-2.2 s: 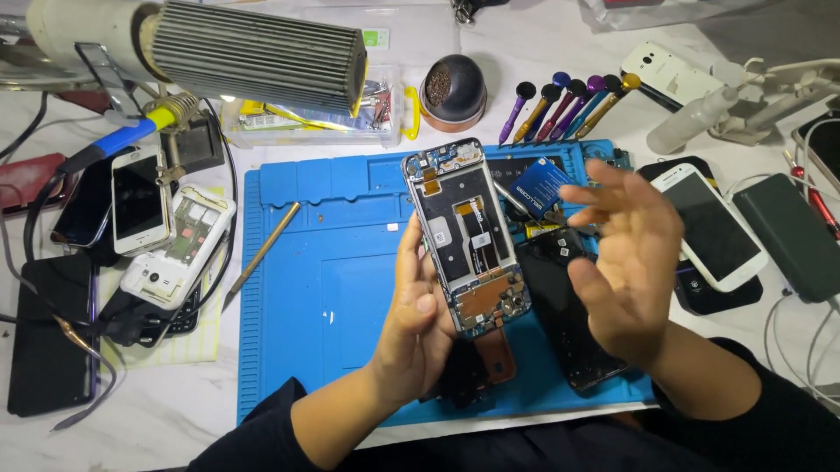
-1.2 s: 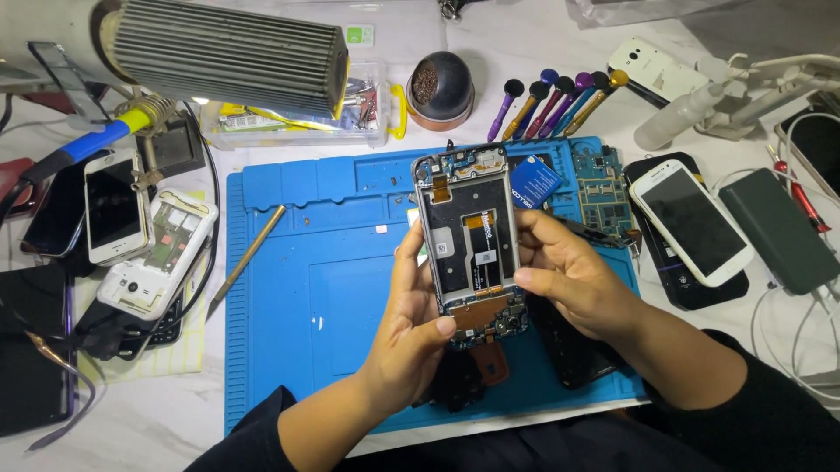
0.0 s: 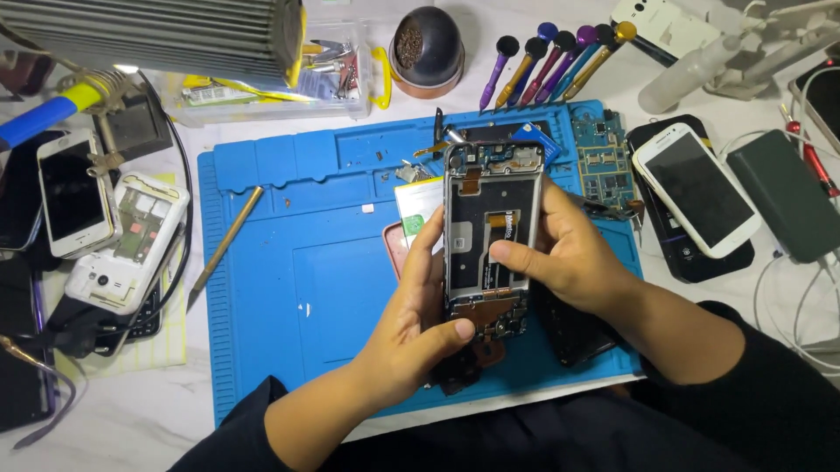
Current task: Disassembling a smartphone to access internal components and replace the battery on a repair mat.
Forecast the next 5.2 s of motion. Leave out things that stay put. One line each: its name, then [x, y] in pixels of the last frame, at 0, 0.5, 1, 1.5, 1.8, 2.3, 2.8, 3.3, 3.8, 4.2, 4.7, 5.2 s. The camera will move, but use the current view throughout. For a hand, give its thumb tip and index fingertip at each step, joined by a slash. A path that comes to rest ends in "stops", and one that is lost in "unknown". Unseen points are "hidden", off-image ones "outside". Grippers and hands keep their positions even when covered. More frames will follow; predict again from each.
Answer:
opened smartphone chassis: [491, 241] [479, 262] [469, 300] [476, 299] [477, 299] [482, 303] [482, 301] [482, 303] [484, 306] [486, 310] [488, 310] [480, 303]
left hand: [470, 322]/[449, 206] [466, 284]/[466, 241] [433, 260]/[441, 253] [437, 261]/[445, 255] [436, 259]/[444, 256] [439, 250]/[450, 244] [448, 251]/[457, 243] [448, 249]/[450, 251] [445, 261]/[456, 255] [450, 271]/[461, 265] [448, 265]/[460, 266] [445, 250]/[455, 251]
right hand: [495, 251]/[496, 188] [488, 263]/[480, 208] [474, 286]/[467, 281] [488, 300]/[463, 268] [489, 297]/[467, 260] [487, 291]/[460, 263] [486, 282]/[474, 278] [483, 284]/[475, 286] [491, 295]/[478, 283] [490, 302]/[486, 294] [490, 298]/[490, 297] [478, 287]/[468, 286]

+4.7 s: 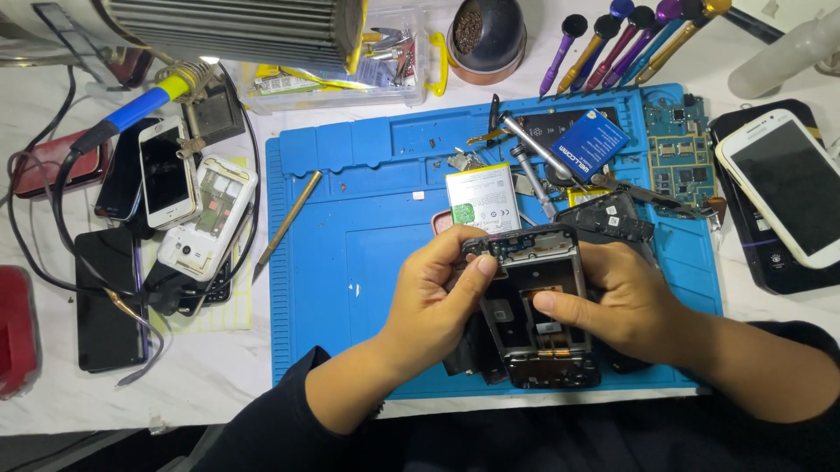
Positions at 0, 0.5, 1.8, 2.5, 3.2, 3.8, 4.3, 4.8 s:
opened smartphone chassis: [532, 304] [523, 296] [516, 245] [408, 171] [426, 167] [450, 172] [450, 164] [445, 159]
black motherboard cover with flap: [475, 359] [475, 359] [475, 359] [481, 356] [544, 231] [530, 229] [521, 231] [601, 166]
left hand: [493, 256]/[505, 257] [490, 240]/[500, 242] [507, 254]/[502, 208] [382, 174]/[379, 148] [440, 229]/[417, 157] [466, 265]/[446, 159] [476, 260]/[452, 154] [475, 255]/[442, 151]
right hand: [534, 291]/[534, 291] [522, 280]/[512, 279] [537, 249]/[527, 219] [498, 386]/[475, 323] [577, 241]/[585, 256] [559, 229]/[588, 173] [552, 230]/[561, 184] [612, 197]/[622, 161]

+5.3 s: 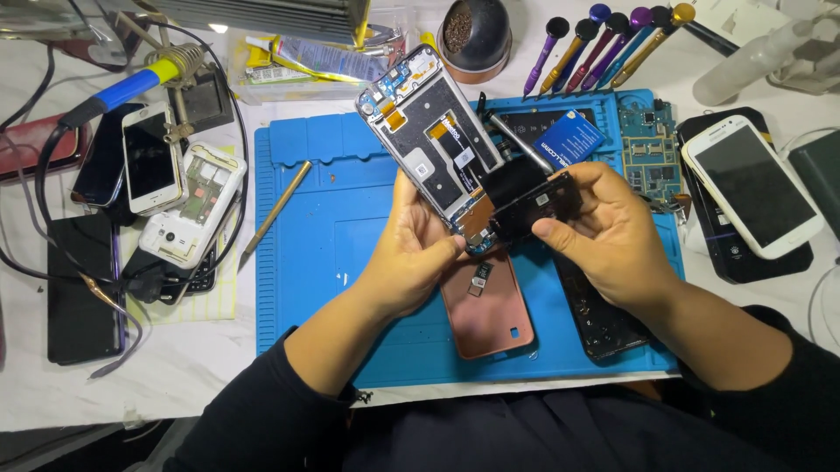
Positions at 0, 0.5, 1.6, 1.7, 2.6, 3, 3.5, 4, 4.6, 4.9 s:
opened smartphone chassis: [436, 148] [452, 153] [463, 166] [469, 171] [469, 173] [461, 165] [457, 163] [449, 156] [443, 145] [419, 139]
black motherboard cover with flap: [532, 201] [496, 217] [494, 221] [496, 220] [495, 210] [488, 223] [489, 226] [510, 217] [579, 145] [574, 151]
left hand: [467, 236]/[439, 146] [474, 239]/[449, 150] [468, 231]/[454, 153] [468, 232]/[464, 158] [456, 217]/[464, 157] [458, 228]/[452, 155] [469, 237]/[452, 155] [456, 227]/[448, 149] [448, 231]/[434, 140] [437, 223]/[410, 130]
right hand: [537, 228]/[550, 191] [516, 252]/[538, 202] [534, 235]/[535, 202] [543, 231]/[539, 203] [546, 217]/[539, 206] [521, 240]/[523, 230] [508, 261]/[522, 221] [530, 255]/[558, 194] [591, 187]/[631, 138] [587, 198]/[622, 145]

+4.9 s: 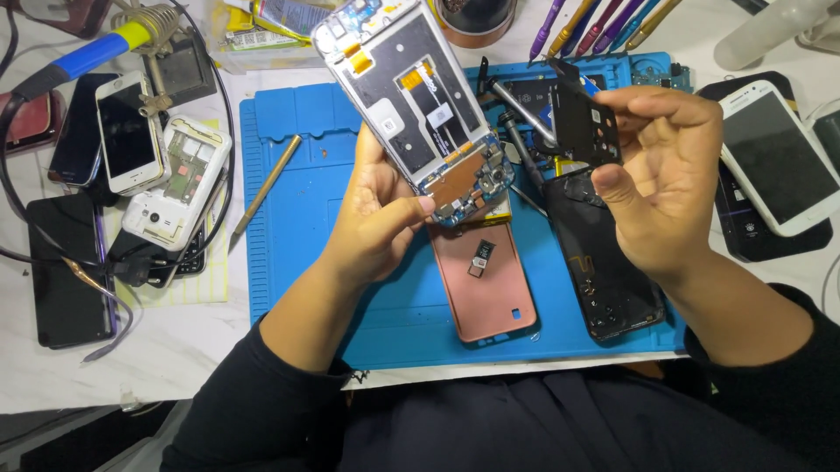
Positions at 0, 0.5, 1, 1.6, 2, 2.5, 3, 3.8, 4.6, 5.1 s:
opened smartphone chassis: [413, 109] [357, 92] [356, 99] [368, 99] [427, 124] [358, 101] [354, 99] [387, 105] [402, 112] [396, 110]
black motherboard cover with flap: [584, 121] [468, 321] [465, 332] stops
silver battery with yellow edges: [488, 214] [488, 214] [464, 186] [512, 166] [552, 173] [573, 185] [547, 160] [497, 206] stops
small black speaker cover strip: [587, 193] [587, 193] [587, 193] hidden hidden hidden hidden [605, 185] [574, 223] [530, 258]
left hand: [434, 201]/[404, 99] [389, 165]/[359, 92] [368, 147]/[354, 89] [376, 150]/[364, 89] [413, 167]/[424, 108] [346, 136]/[354, 93] [332, 128]/[345, 89] [368, 134]/[380, 95] [379, 139]/[388, 93] [375, 139]/[386, 101]
right hand: [599, 173]/[639, 113] [496, 337]/[475, 319] [490, 269]/[477, 235] [567, 159]/[568, 169] [647, 166]/[617, 166] [626, 175]/[631, 157] [591, 133]/[579, 118] [608, 200]/[615, 173] [585, 242]/[561, 219] [551, 265]/[537, 241]

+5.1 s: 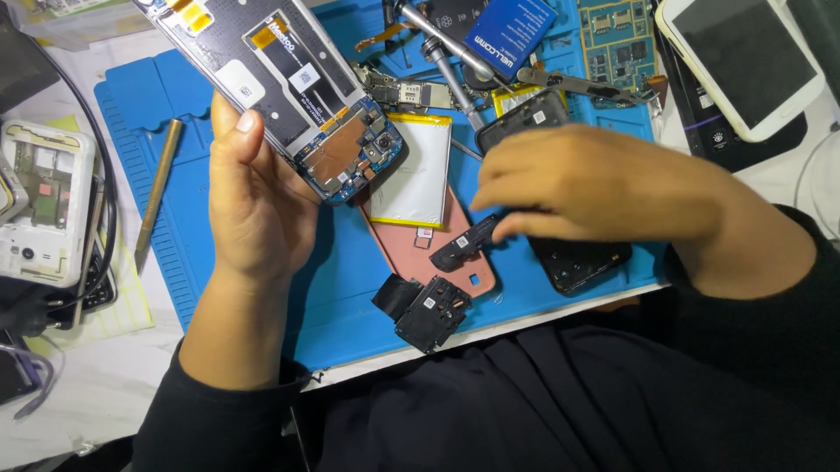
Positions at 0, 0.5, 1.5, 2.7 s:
opened smartphone chassis: [273, 76] [306, 98] [320, 111] [355, 126]
small black speaker cover strip: [466, 243] [462, 266] stops
left hand: [252, 122]/[261, 65] [278, 133]/[265, 61] [314, 152]/[315, 81] [347, 171]/[341, 88]
right hand: [501, 234]/[482, 208] [565, 130]/[548, 63] [442, 328]/[366, 372] [662, 56]/[770, 22]

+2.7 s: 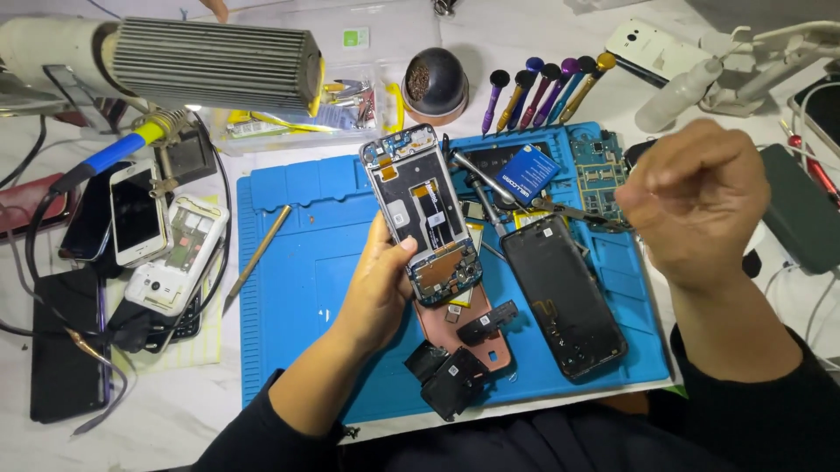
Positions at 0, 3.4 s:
opened smartphone chassis: [421, 215] [414, 200]
left hand: [414, 241]/[413, 191] [424, 227]/[419, 196]
right hand: [618, 191]/[673, 179] [572, 237]/[598, 233]

